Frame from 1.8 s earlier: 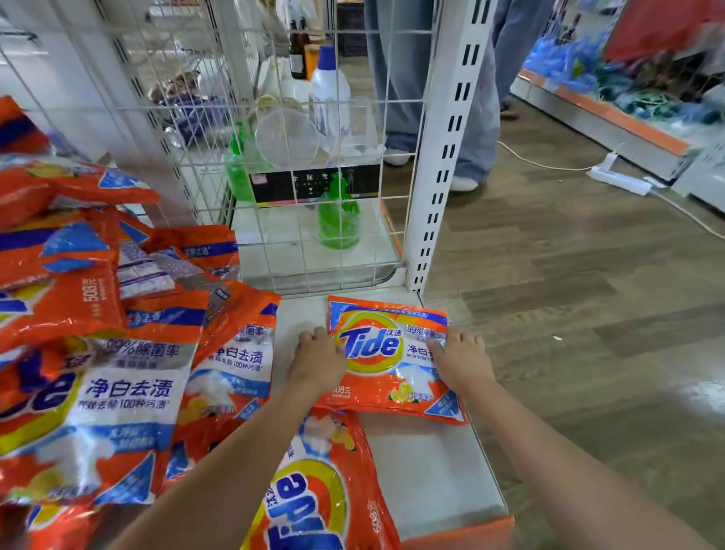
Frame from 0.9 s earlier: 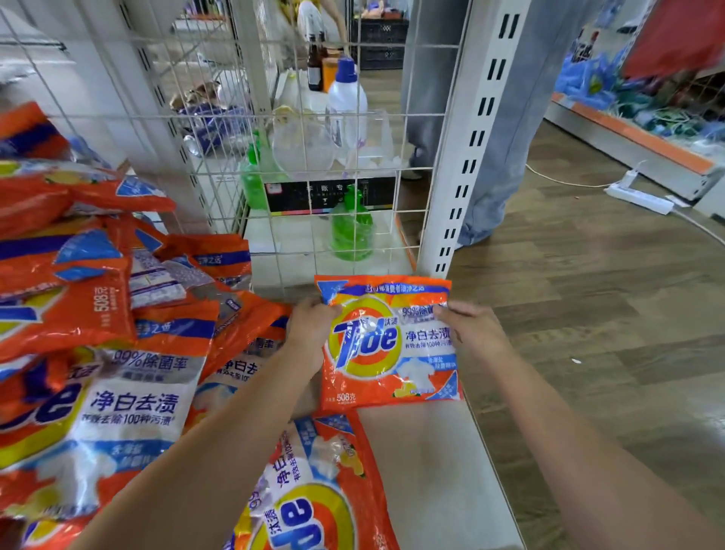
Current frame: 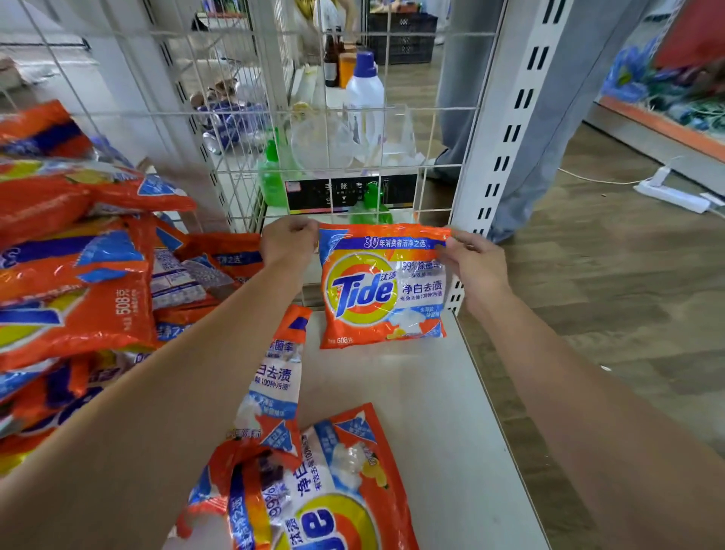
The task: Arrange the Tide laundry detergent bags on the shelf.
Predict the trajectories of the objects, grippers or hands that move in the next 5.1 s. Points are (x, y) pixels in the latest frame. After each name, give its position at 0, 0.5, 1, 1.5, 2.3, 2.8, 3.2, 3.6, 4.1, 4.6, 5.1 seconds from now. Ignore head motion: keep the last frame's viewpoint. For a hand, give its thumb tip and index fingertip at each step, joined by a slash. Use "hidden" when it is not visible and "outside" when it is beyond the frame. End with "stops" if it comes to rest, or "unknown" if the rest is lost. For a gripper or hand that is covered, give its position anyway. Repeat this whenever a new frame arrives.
orange Tide detergent bag: (323, 497) (323, 549) (451, 509) (448, 515) (403, 422) (408, 424) (405, 418) (404, 420) (405, 433) (433, 438) (429, 438)
left hand: (312, 226)/(319, 228) (337, 367)/(339, 363) (391, 409)/(352, 407) (405, 520)/(393, 477) (356, 333)/(353, 356) (365, 334)/(358, 340) (336, 329)/(340, 336) (376, 402)/(374, 389) (375, 425)/(337, 364) (409, 409)/(393, 392) (369, 434)/(352, 388)
right hand: (444, 244)/(443, 235) (364, 421)/(379, 421) (486, 411)/(496, 415) (427, 405)/(434, 392) (433, 398)/(433, 385) (450, 376)/(461, 391) (458, 372)/(464, 376) (433, 396)/(436, 396) (452, 402)/(468, 383) (443, 437)/(443, 420) (456, 406)/(463, 383)

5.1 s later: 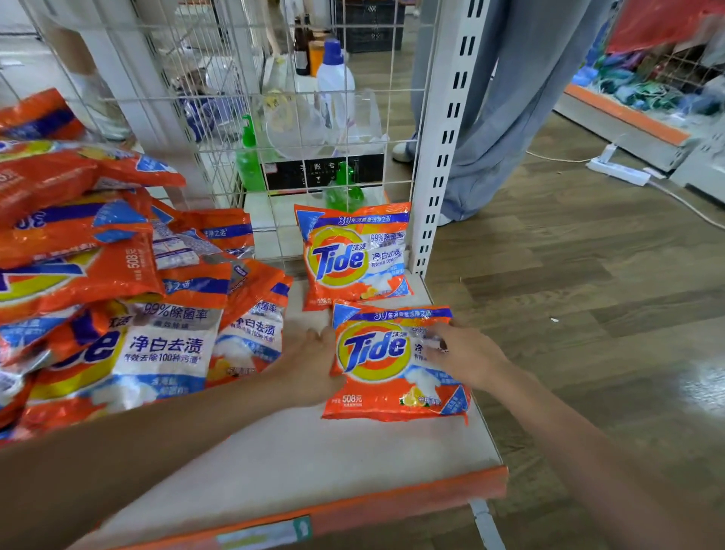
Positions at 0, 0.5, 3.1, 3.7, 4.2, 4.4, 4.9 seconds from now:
orange Tide detergent bag: (394, 363) (403, 363) (360, 279) stops
orange Tide detergent bag: (130, 346) (130, 346) (127, 369) (342, 402) (351, 405) (393, 398) (388, 384)
left hand: (347, 372)/(332, 339) (393, 366)/(380, 352) unknown
right hand: (420, 346)/(427, 330) (433, 398)/(428, 368) (187, 307)/(204, 312) (400, 350)/(395, 347) (380, 390)/(376, 371) (420, 382)/(409, 365) (428, 374)/(434, 356)

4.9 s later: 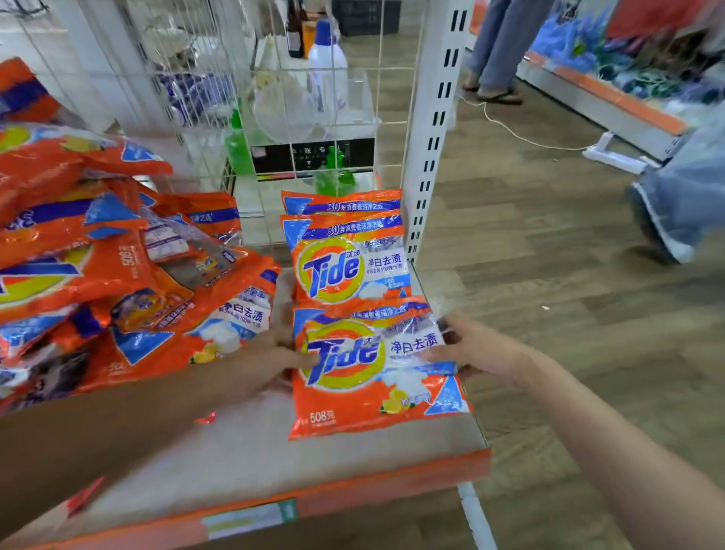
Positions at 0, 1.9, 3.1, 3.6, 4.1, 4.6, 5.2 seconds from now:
orange Tide detergent bag: (374, 369) (346, 286) stops
orange Tide detergent bag: (51, 164) (51, 164) (364, 369) (384, 397) (384, 399) (406, 357) (387, 402)
left hand: (326, 365)/(323, 356) (207, 262)/(212, 248) (328, 271)/(311, 279) (352, 434)/(333, 423) (326, 424)/(303, 438) (348, 395)/(347, 364) (346, 391)/(335, 393)
right hand: (415, 359)/(422, 342) (279, 295)/(285, 302) (380, 343)/(392, 357) (404, 403)/(412, 376) (425, 383)/(453, 404) (427, 385)/(426, 350) (424, 370)/(445, 387)

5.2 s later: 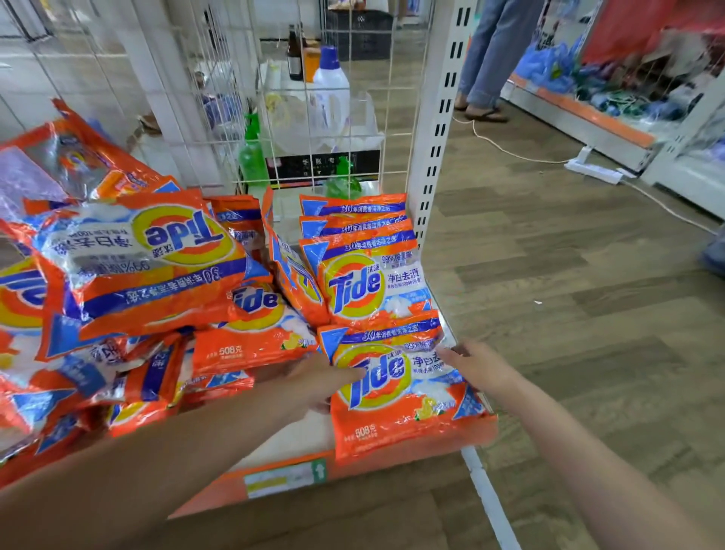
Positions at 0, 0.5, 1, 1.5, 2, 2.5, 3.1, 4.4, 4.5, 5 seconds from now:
orange Tide detergent bag: (399, 383) (398, 378) (391, 371) (404, 365) (396, 350) (403, 375) (376, 307) (377, 268) stops
orange Tide detergent bag: hidden hidden hidden hidden hidden hidden hidden (404, 365) (405, 365) (413, 353)
left hand: (366, 366)/(355, 370) (344, 355)/(336, 356) (387, 379)/(371, 350) (379, 362)/(370, 353) (397, 407)/(380, 359) (375, 385)/(363, 372) (312, 277)/(271, 282) (371, 356)/(359, 338) (374, 373)/(353, 351) (391, 341)/(370, 363)
right hand: (434, 348)/(451, 366) (442, 340)/(465, 316) (415, 359)/(448, 341) (424, 380)/(427, 345) (406, 367)/(404, 327) (431, 378)/(429, 363) (350, 356)/(374, 312) (441, 371)/(444, 367) (437, 371)/(441, 366) (444, 341)/(448, 358)

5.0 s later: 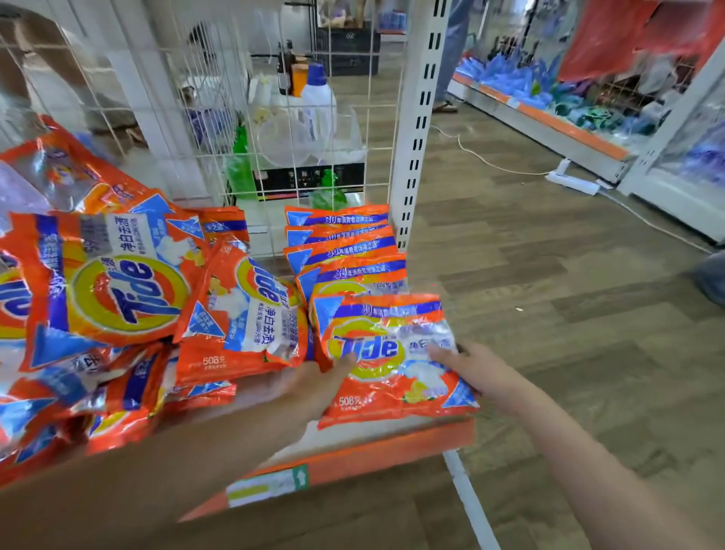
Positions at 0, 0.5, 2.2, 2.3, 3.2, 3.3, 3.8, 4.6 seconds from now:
orange Tide detergent bag: (391, 359) (400, 382) (356, 284) stops
orange Tide detergent bag: (246, 308) (246, 308) (198, 265) (205, 268) (390, 345) (391, 339) (327, 388) (368, 325)
left hand: (370, 349)/(351, 371) (373, 387)/(368, 370) (209, 204)/(177, 206) (197, 218)/(156, 194) (351, 394)/(359, 337) (343, 358)/(356, 311) (343, 331)/(357, 289) (344, 276)/(354, 286)
right hand: (422, 348)/(427, 365) (439, 387)/(429, 362) (345, 308)/(347, 310) (330, 279)/(331, 262) (436, 361)/(419, 330) (445, 336)/(429, 316) (322, 357)/(326, 315) (425, 302)/(392, 316)

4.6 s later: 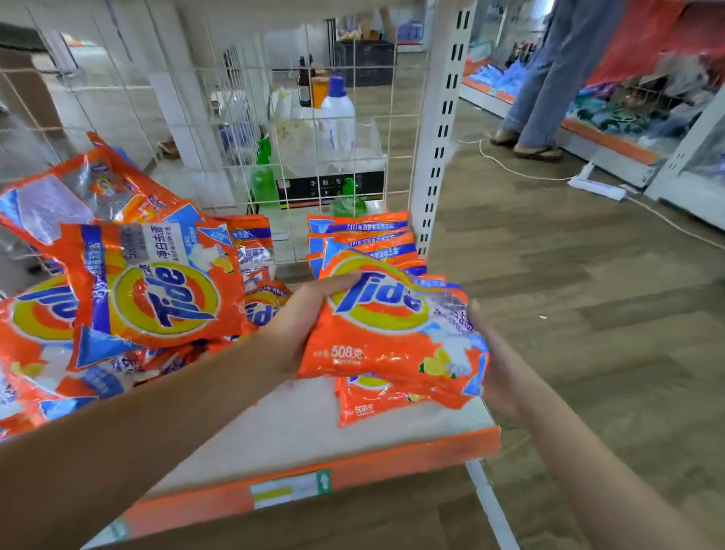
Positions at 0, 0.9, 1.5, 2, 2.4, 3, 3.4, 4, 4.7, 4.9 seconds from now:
orange Tide detergent bag: (394, 329) (405, 374) (391, 358) (385, 369) (311, 357) stops
orange Tide detergent bag: (156, 286) (156, 286) (156, 286) (156, 286) (133, 283) (123, 286) outside outside stops
orange Tide detergent bag: (263, 308) (263, 308) (263, 308) (263, 308) (263, 308) (263, 308) (263, 308) (254, 336) (176, 237) (11, 210)
left hand: (368, 281)/(378, 291) (352, 342)/(344, 349) (366, 393)/(340, 356) (319, 384)/(309, 386) (158, 282)/(137, 252) (151, 289)/(95, 279) (23, 252)/outside (144, 279)/(137, 252) (111, 263)/(106, 247) outside
right hand: (450, 307)/(414, 321) (433, 366)/(443, 354) (420, 407)/(431, 347) (418, 336)/(429, 308) (317, 311)/(312, 301) (203, 297)/(213, 290) (100, 266)/(110, 249) (186, 345)/(244, 332) (193, 225)/(184, 238) (50, 248)/(44, 207)

